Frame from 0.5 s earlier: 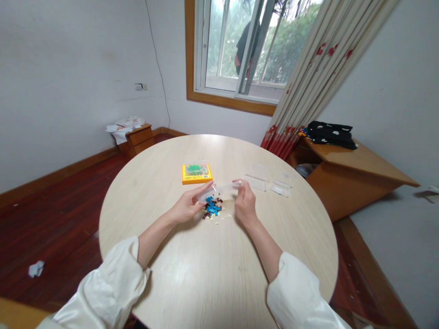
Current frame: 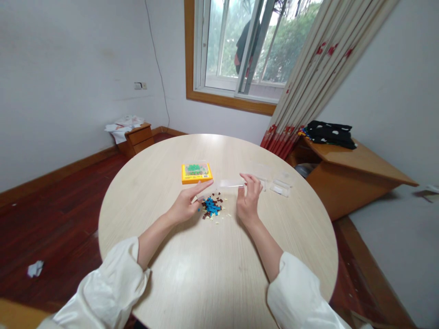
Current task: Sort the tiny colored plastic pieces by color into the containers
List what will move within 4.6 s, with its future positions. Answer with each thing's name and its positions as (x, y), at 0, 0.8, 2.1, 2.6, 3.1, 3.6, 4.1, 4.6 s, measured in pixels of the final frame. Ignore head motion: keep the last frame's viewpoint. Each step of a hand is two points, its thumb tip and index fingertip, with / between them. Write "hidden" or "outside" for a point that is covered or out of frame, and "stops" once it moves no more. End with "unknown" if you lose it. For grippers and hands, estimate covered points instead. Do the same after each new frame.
clear plastic box: (226, 186) (214, 183) (228, 176) stops
clear plastic box: (195, 169) (195, 169) (195, 169) (186, 174) (189, 179) (203, 188) (213, 196) (214, 188)
left hand: (204, 199)/(212, 181) (201, 184)/(190, 169) (176, 182)/(178, 184) (184, 182)/(180, 169) (191, 185)/(182, 177) (208, 197)/(202, 176) (211, 207)/(208, 178) (207, 197)/(206, 174)
right hand: (242, 185)/(240, 177) (219, 191)/(216, 191) (233, 186)/(227, 182) (231, 186)/(226, 181) (227, 184)/(223, 180) (208, 196)/(204, 184) (224, 186)/(219, 189) (233, 183)/(224, 183)

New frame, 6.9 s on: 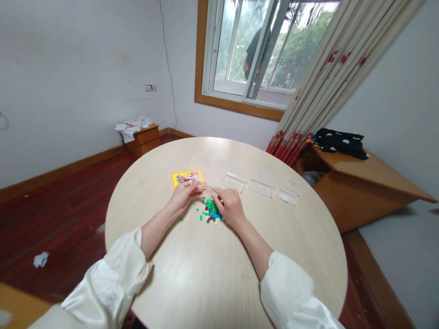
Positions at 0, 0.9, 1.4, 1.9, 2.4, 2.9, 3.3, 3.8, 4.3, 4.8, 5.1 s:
yellow hinged case: (187, 179) (192, 181) (177, 177) (185, 177) (196, 178) (201, 176) (207, 176) (206, 184) (206, 187) (203, 189) (203, 178)
left hand: (200, 181)/(199, 187) (196, 189)/(190, 172) (181, 187)/(171, 174) unknown
right hand: (213, 195)/(212, 192) (220, 185)/(218, 187) (219, 186)/(217, 188) (218, 188)/(213, 184) (206, 189)/(213, 170) (214, 185)/(222, 169) (223, 185)/(229, 170) (230, 186)/(232, 180) stops

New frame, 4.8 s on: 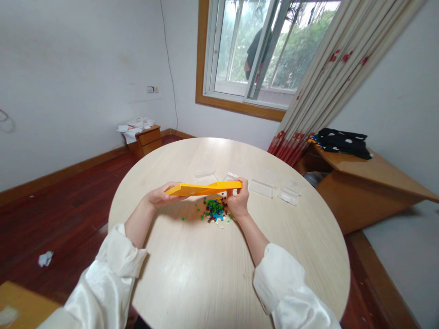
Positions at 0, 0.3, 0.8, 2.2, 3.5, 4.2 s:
yellow hinged case: (204, 189) (205, 178) (193, 167) (167, 176) stops
pile of tiny colored plastic pieces: (215, 209) (215, 209) (215, 209) (202, 208) (211, 211) (218, 214)
left hand: (170, 199)/(190, 192) (173, 180)/(183, 172) (184, 173)/(187, 172) (159, 180)/(154, 169) (208, 218)/(202, 199) (219, 201)/(221, 195)
right hand: (229, 185)/(233, 182) (229, 185)/(232, 179) (211, 183)/(217, 178) (207, 206)/(205, 208) (212, 211)/(216, 197) (220, 204)/(216, 191)

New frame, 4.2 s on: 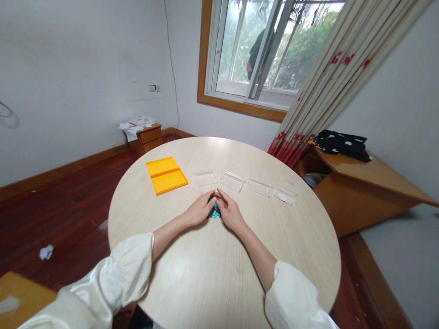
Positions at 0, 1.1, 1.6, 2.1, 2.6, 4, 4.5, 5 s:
left hand: (216, 198)/(218, 192) (203, 205)/(210, 191) (207, 220)/(209, 204) (210, 211)/(216, 205) (207, 205)/(212, 201) (207, 208)/(213, 207) (207, 209)/(210, 210) (202, 228)/(205, 198)
right hand: (217, 201)/(214, 188) (218, 204)/(213, 199) (215, 219)/(214, 204) (217, 211)/(212, 206) (220, 207)/(213, 203) (219, 211)/(212, 208) (223, 211)/(214, 207) (206, 228)/(212, 195)

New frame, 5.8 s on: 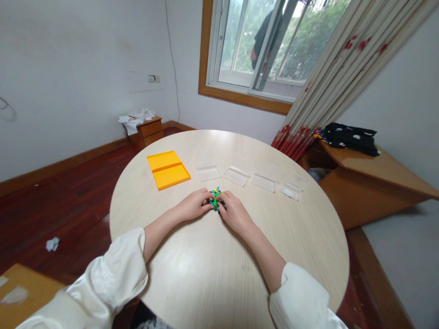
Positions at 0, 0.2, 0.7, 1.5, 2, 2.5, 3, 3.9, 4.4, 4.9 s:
small clear plastic box: (292, 191) (292, 191) (292, 191) (292, 191) (292, 191) (292, 191) (292, 191) (292, 188) (286, 185) (282, 190)
left hand: (213, 206)/(215, 204) (211, 203)/(216, 201) (201, 212)/(205, 200) (206, 190)/(207, 182) (205, 189)/(203, 179) (203, 186)/(199, 176) (202, 187)/(199, 176) (201, 186)/(200, 177) (200, 185)/(200, 177) (213, 211)/(219, 198)
right hand: (220, 204)/(214, 202) (224, 202)/(217, 202) (224, 216)/(223, 205) (226, 202)/(220, 201) (232, 193)/(237, 180) (233, 190)/(236, 181) (248, 189)/(252, 180) (275, 192)/(285, 185) (267, 191)/(273, 182) (217, 213)/(218, 192)

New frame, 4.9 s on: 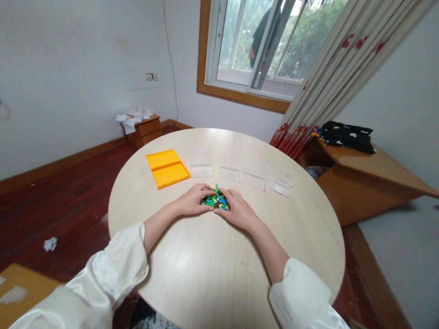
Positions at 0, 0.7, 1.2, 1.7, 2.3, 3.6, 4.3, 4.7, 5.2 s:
left hand: (212, 209)/(218, 195) (210, 196)/(214, 193) (201, 192)/(202, 194) (196, 191)/(193, 195) (188, 178)/(191, 177) (189, 181)/(192, 181) (191, 179)/(192, 178) (211, 196)/(216, 191) (213, 196)/(214, 196)
right hand: (216, 210)/(217, 190) (227, 194)/(220, 194) (222, 207)/(219, 203) (226, 202)/(222, 201) (228, 196)/(224, 196) (216, 207)/(211, 207) (219, 196)/(216, 194) (217, 197)/(215, 189) (215, 197)/(212, 190)

